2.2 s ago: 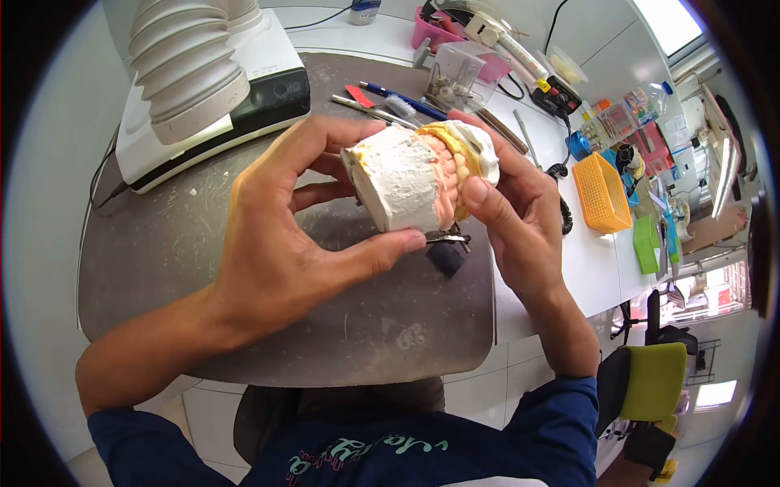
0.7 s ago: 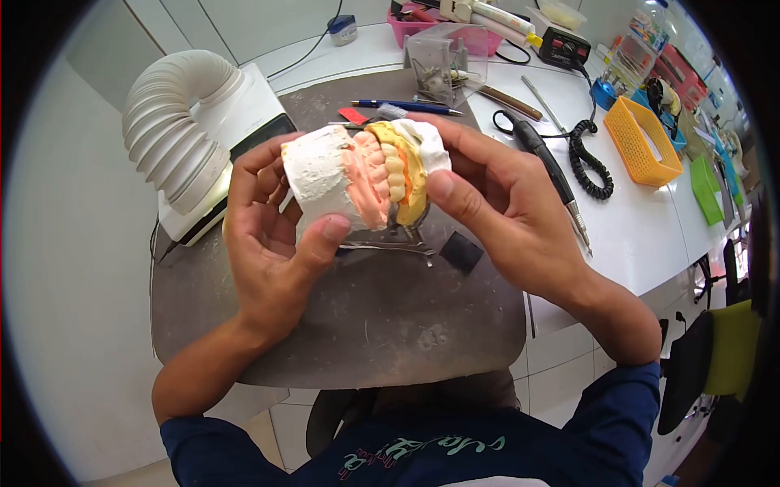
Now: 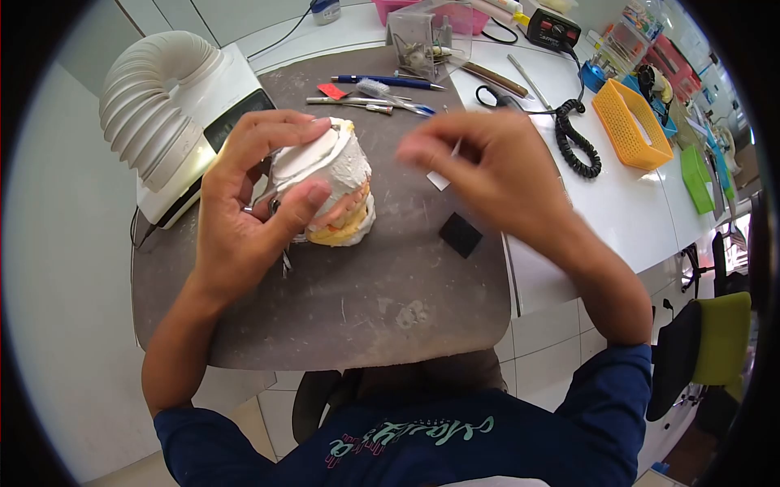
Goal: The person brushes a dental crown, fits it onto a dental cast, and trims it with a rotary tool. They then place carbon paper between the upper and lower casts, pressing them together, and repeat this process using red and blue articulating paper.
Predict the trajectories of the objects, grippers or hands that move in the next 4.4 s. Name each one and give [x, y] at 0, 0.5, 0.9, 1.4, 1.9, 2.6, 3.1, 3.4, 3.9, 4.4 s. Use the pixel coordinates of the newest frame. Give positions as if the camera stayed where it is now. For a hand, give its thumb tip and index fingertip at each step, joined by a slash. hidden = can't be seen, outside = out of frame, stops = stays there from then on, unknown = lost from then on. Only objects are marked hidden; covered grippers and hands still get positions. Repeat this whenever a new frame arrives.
upper and lower dental casts on a metal articulator: [322, 185] [323, 188] [318, 194] [315, 196] [307, 193] [318, 196] [314, 191] [313, 192] [314, 193] [317, 198]
red and blue articulating paper strip: [331, 91] [331, 90] [337, 77] [404, 192] [373, 215] [360, 251] [359, 252] [353, 199] [348, 209] [348, 214]
left hand: [321, 187]/[320, 129] [310, 188]/[321, 132] [307, 193]/[324, 127] [309, 198]/[318, 124] [296, 190]/[307, 122] [319, 203]/[303, 127] [297, 178]/[293, 150] [298, 184]/[293, 151] [299, 187]/[297, 151] [323, 216]/[305, 157]
right hand: [410, 151]/[421, 139] [359, 91]/[367, 84] [348, 72]/[351, 63] [427, 192]/[418, 182] [406, 225]/[388, 219] [393, 259]/[386, 250] [388, 256]/[383, 247] [391, 210]/[376, 209] [381, 218]/[360, 213] [378, 224]/[355, 222]

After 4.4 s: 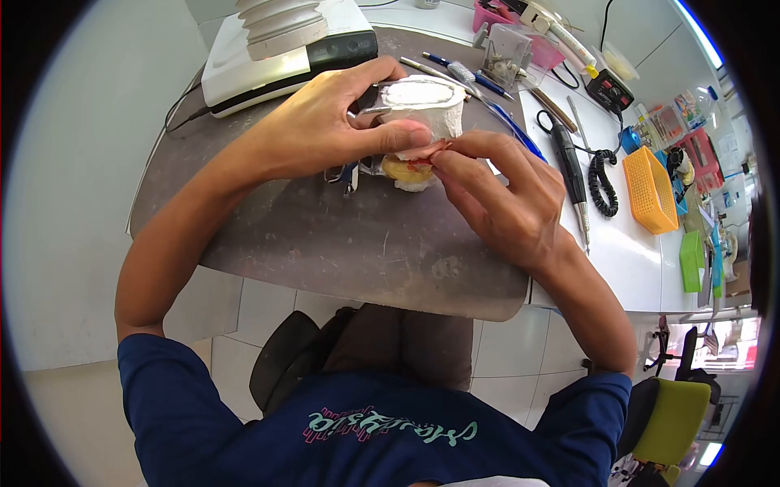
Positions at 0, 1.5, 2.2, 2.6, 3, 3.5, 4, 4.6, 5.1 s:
upper and lower dental casts on a metal articulator: [414, 130] [417, 131] [419, 134] [446, 99] [449, 131] [452, 142] [456, 145] [437, 136] [439, 145]
red and blue articulating paper strip: [422, 159] [433, 159] [457, 156] [459, 90] [447, 114] [430, 151] [437, 163] [415, 143] [416, 148]
left hand: [426, 141]/[409, 97] [425, 125]/[406, 96] [429, 132]/[423, 86] [429, 89]/[424, 46] [454, 150]/[425, 82] [433, 192]/[433, 85] [445, 204]/[448, 91] [446, 170]/[428, 83] [450, 172]/[437, 97]
right hand: [456, 172]/[447, 158] [463, 166]/[464, 156] [433, 196]/[466, 128] [461, 157]/[465, 106] [481, 158]/[498, 77] [452, 208]/[494, 97] [467, 197]/[499, 106] [421, 225]/[481, 95] [420, 224]/[480, 112]

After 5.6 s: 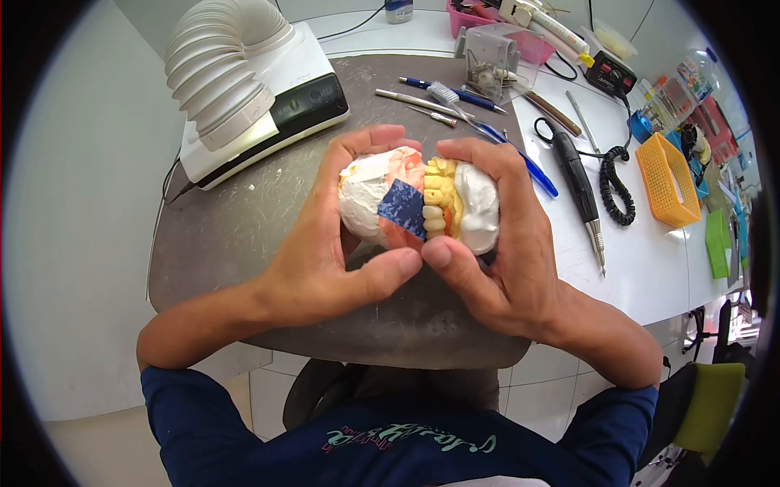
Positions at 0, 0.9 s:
upper and lower dental casts on a metal articulator: [418, 201] [435, 199]
red and blue articulating paper strip: [403, 207] [434, 180]
left hand: [420, 255]/[400, 136] [442, 259]/[409, 141]
right hand: [429, 244]/[452, 145] [463, 193]/[457, 141]

